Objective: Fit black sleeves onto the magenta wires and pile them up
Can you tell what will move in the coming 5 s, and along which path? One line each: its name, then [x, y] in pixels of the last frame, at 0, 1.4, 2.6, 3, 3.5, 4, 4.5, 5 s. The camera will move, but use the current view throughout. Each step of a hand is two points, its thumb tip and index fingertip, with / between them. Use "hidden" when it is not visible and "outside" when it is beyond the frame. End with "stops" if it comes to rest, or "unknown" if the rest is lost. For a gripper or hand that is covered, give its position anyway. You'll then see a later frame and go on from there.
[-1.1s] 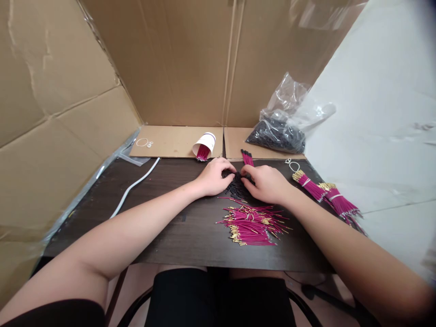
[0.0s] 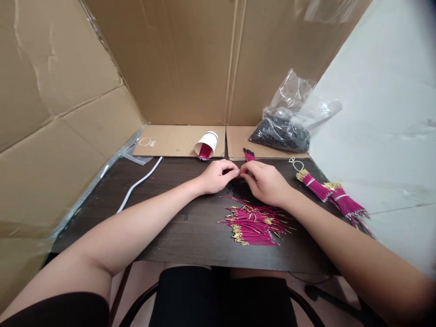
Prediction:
right hand: [243, 175]/[243, 176] [240, 200]/[244, 203] [252, 174]/[249, 172] stops

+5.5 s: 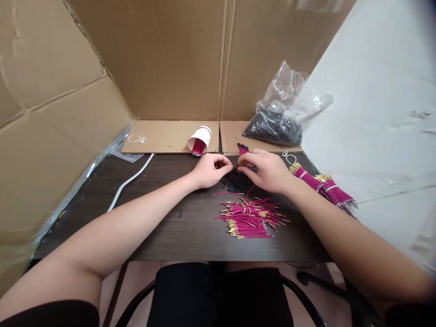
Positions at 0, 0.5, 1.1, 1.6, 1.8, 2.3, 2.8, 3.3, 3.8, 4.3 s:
magenta wire with gold tip: [238, 167] [245, 155] [252, 154] [251, 154] hidden hidden hidden hidden hidden hidden
small black sleeve: [234, 167] [233, 155] hidden hidden hidden hidden hidden hidden hidden hidden
magenta wire with gold tip: [249, 191] [249, 191] [249, 191] [249, 191] [249, 191] [249, 190] [249, 193] [247, 187] [245, 181] [243, 174]
small black sleeve: hidden hidden hidden hidden hidden hidden hidden [236, 171] [232, 166] [230, 163]
left hand: [233, 168]/[232, 169] [231, 167]/[229, 159] [229, 169]/[229, 166] [231, 171]/[233, 167] [234, 172]/[241, 163] [232, 171]/[233, 172] [233, 172]/[230, 174] [236, 170]/[229, 172] [232, 167]/[232, 166] [229, 162]/[230, 163]
right hand: [241, 168]/[241, 167] [251, 156]/[251, 159] [253, 155]/[255, 160] [253, 155]/[253, 158] [251, 158]/[252, 159] [253, 191]/[250, 191] [254, 192]/[253, 194] [258, 194]/[259, 195] [262, 197]/[262, 202] [254, 184]/[255, 184]

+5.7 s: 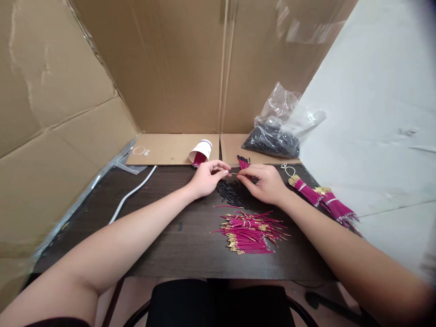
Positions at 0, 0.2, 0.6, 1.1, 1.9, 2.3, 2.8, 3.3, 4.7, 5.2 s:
white paper cup: [201, 152] [201, 152] [201, 152] [201, 152] [201, 152] [201, 152] [201, 152] [202, 149] [213, 155] [227, 164]
bunch of black-sleeved magenta wires: [244, 163] [244, 163] [244, 163] [244, 163] [244, 163] [243, 167] [245, 165] [245, 164] [245, 165] [248, 171]
magenta wire with gold tip: [236, 174] [236, 174] [235, 177] [238, 176] [256, 166] [253, 166] hidden hidden hidden hidden
small black sleeve: [230, 173] [229, 173] [232, 176] [233, 175] [254, 160] [250, 160] hidden hidden hidden hidden
left hand: [228, 172]/[229, 171] [229, 173]/[229, 172] [231, 176]/[232, 174] [231, 176]/[232, 170] [230, 180]/[230, 176] [230, 181]/[230, 177] [230, 181]/[230, 178] [215, 164]/[214, 159] [219, 162]/[207, 151] [236, 168]/[217, 160]
right hand: [240, 177]/[238, 178] [240, 176]/[238, 178] [237, 178]/[235, 182] [242, 178]/[240, 180] [255, 164]/[256, 169] [250, 165]/[252, 170] [243, 166]/[252, 169] [249, 166]/[254, 170] [243, 170]/[240, 175] [241, 174]/[241, 178]

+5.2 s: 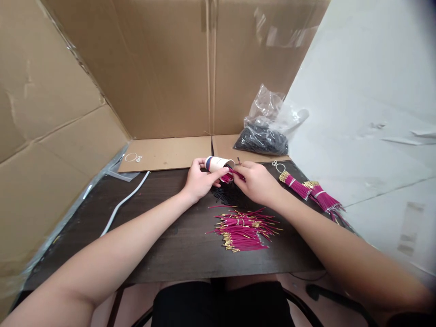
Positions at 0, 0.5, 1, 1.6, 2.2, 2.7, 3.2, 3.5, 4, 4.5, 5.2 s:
white paper cup: [219, 165] [224, 168] [220, 163] [223, 166] [221, 165] [223, 168] [213, 157] [199, 151] [204, 149] [217, 154] [217, 154]
left hand: [228, 169]/[209, 162] [234, 173]/[215, 165] [213, 156]/[218, 162] [218, 159]/[218, 164] [218, 159]/[210, 162] [232, 171]/[218, 165] [216, 157]/[205, 151] [201, 151]/[190, 141] [199, 154]/[196, 144] [211, 162]/[209, 171] [218, 181]/[218, 181]
right hand: [234, 174]/[234, 178] [234, 174]/[233, 177] [243, 164]/[247, 166] [243, 168]/[246, 170] [237, 176]/[237, 176] [231, 178]/[237, 180] [239, 169]/[244, 171] [236, 172]/[239, 174] [233, 179]/[235, 179] [229, 181]/[228, 176] [238, 176]/[242, 180]

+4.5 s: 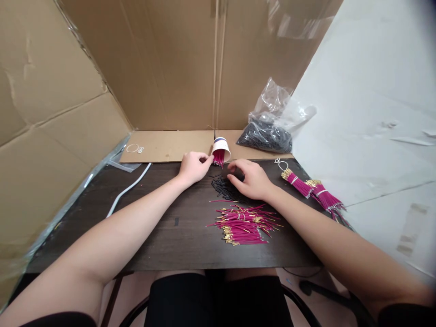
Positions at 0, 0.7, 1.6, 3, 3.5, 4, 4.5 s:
left hand: [213, 156]/[210, 166] [219, 176]/[219, 176] [219, 178]/[219, 179] [220, 176]/[220, 177] [220, 172]/[219, 174] [222, 172]/[223, 170] [221, 171]/[223, 170]
right hand: [230, 176]/[229, 171] [239, 172]/[243, 175] [227, 202]/[230, 203] [237, 166]/[232, 165] [233, 170]/[230, 171] [234, 168]/[234, 171] [234, 169]/[235, 172]

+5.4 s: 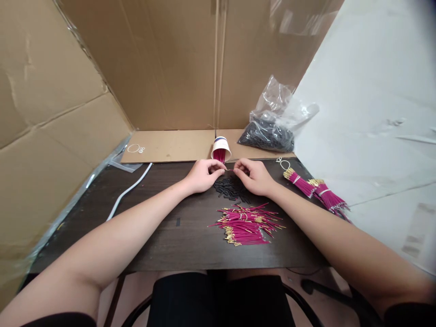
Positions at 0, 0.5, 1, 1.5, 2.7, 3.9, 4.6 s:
magenta wire with gold tip: hidden hidden hidden hidden hidden [246, 203] [245, 190]
right hand: [235, 170]/[236, 173] [233, 173]/[235, 175] [233, 173]/[234, 175] [232, 174]/[233, 176] [236, 171]/[236, 175] [250, 202]/[254, 203] [253, 192]/[253, 194]

